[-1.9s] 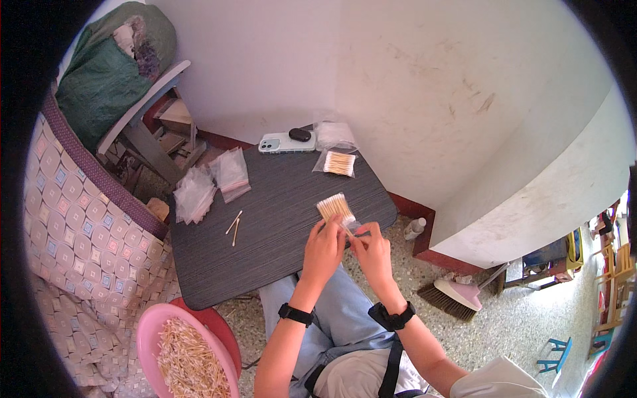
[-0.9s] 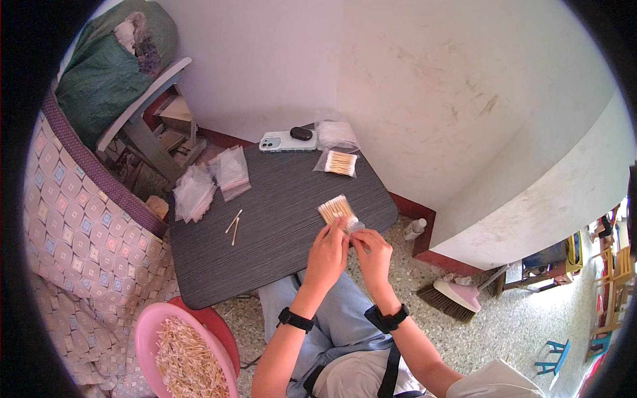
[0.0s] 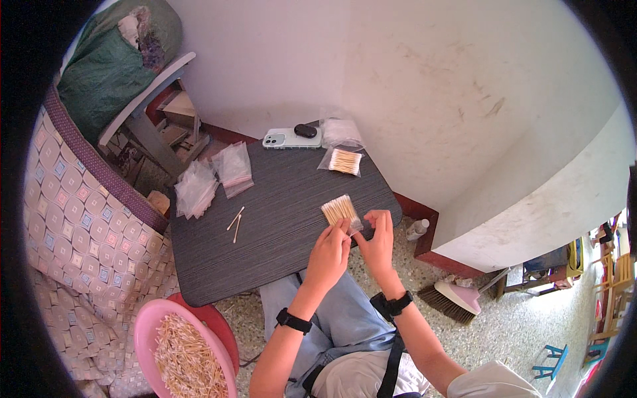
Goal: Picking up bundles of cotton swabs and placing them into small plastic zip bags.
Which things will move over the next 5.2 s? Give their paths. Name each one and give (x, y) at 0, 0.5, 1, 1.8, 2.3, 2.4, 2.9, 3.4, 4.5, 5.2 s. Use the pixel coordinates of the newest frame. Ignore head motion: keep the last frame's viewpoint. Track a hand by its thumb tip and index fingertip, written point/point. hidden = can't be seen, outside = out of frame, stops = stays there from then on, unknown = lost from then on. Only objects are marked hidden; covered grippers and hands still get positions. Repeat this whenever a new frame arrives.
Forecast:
handful of loose cotton swabs: hidden hidden hidden hidden hidden hidden hidden hidden (166, 280) (266, 228)
left hand: (348, 240)/(344, 236) (346, 239)/(338, 221) (346, 241)/(340, 220) (352, 241)/(340, 211) (350, 231)/(330, 200) (346, 231)/(328, 201) (206, 351)/(197, 340) (213, 383)/(198, 371) (164, 282)/(161, 274) (255, 243)/(252, 228)
right hand: (355, 230)/(365, 219) (351, 233)/(354, 215) (349, 232)/(353, 215) (352, 230)/(353, 212) (349, 225)/(350, 212) (347, 226)/(349, 213) (353, 274)/(346, 268) (319, 297)/(310, 297) (319, 302)/(313, 301) (316, 293)/(308, 290)

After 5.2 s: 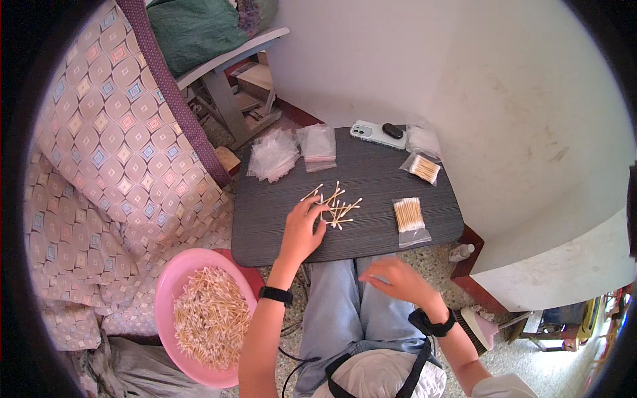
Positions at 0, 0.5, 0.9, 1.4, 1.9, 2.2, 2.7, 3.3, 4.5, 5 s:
handful of loose cotton swabs: (337, 210) (345, 218) (347, 228) (351, 234) (355, 226) (352, 230) (351, 234) (350, 232) (351, 225) (354, 226)
left hand: (323, 221)/(324, 205) (336, 230)/(335, 224) (335, 236)/(337, 230) (341, 247)/(346, 237) (334, 240)/(341, 225) (334, 240)/(334, 225) (341, 250)/(341, 229) (352, 262)/(346, 235) (479, 362)/(476, 359) (489, 360)/(482, 359)
right hand: (371, 282)/(363, 278) (361, 220)/(355, 208) (359, 227)/(358, 223) (363, 232)/(361, 228) (372, 222)/(370, 220) (374, 222)/(370, 221) (362, 236)/(357, 226) (359, 253)/(358, 227) (335, 245)/(324, 236) (332, 247)/(326, 239)

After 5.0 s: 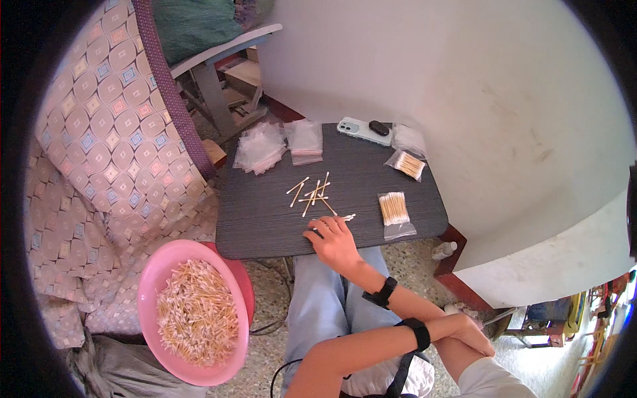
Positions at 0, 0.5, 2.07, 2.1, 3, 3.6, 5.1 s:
handful of loose cotton swabs: (336, 221) (337, 221) (327, 224) (327, 224) (330, 226) (334, 226) (325, 227)
left hand: (477, 353)/(469, 353) (467, 350)/(464, 342) (310, 237)/(318, 225) (310, 237)/(318, 225) (329, 251)/(325, 226) (325, 254)/(318, 229) (316, 235)/(317, 211)
right hand: (314, 241)/(309, 233) (305, 244)/(298, 236) (340, 229)/(338, 222) (340, 228)/(338, 222) (331, 245)/(335, 217) (351, 232)/(346, 217) (335, 238)/(328, 219)

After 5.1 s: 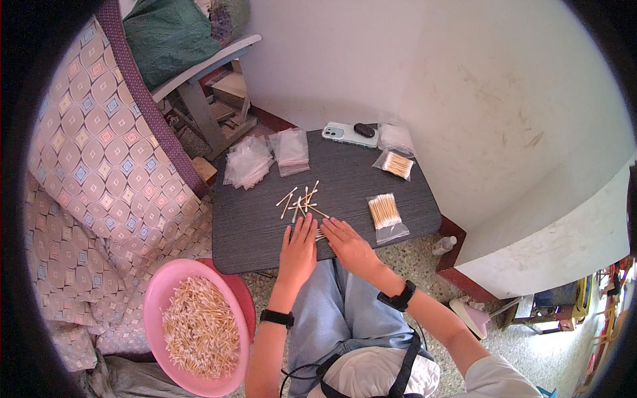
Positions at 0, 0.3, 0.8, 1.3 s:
left hand: (312, 242)/(312, 218) (309, 237)/(302, 214) (328, 257)/(319, 228) (323, 250)/(319, 222)
right hand: (332, 244)/(323, 225) (331, 260)/(327, 233) (326, 267)/(335, 232) (324, 252)/(328, 222)

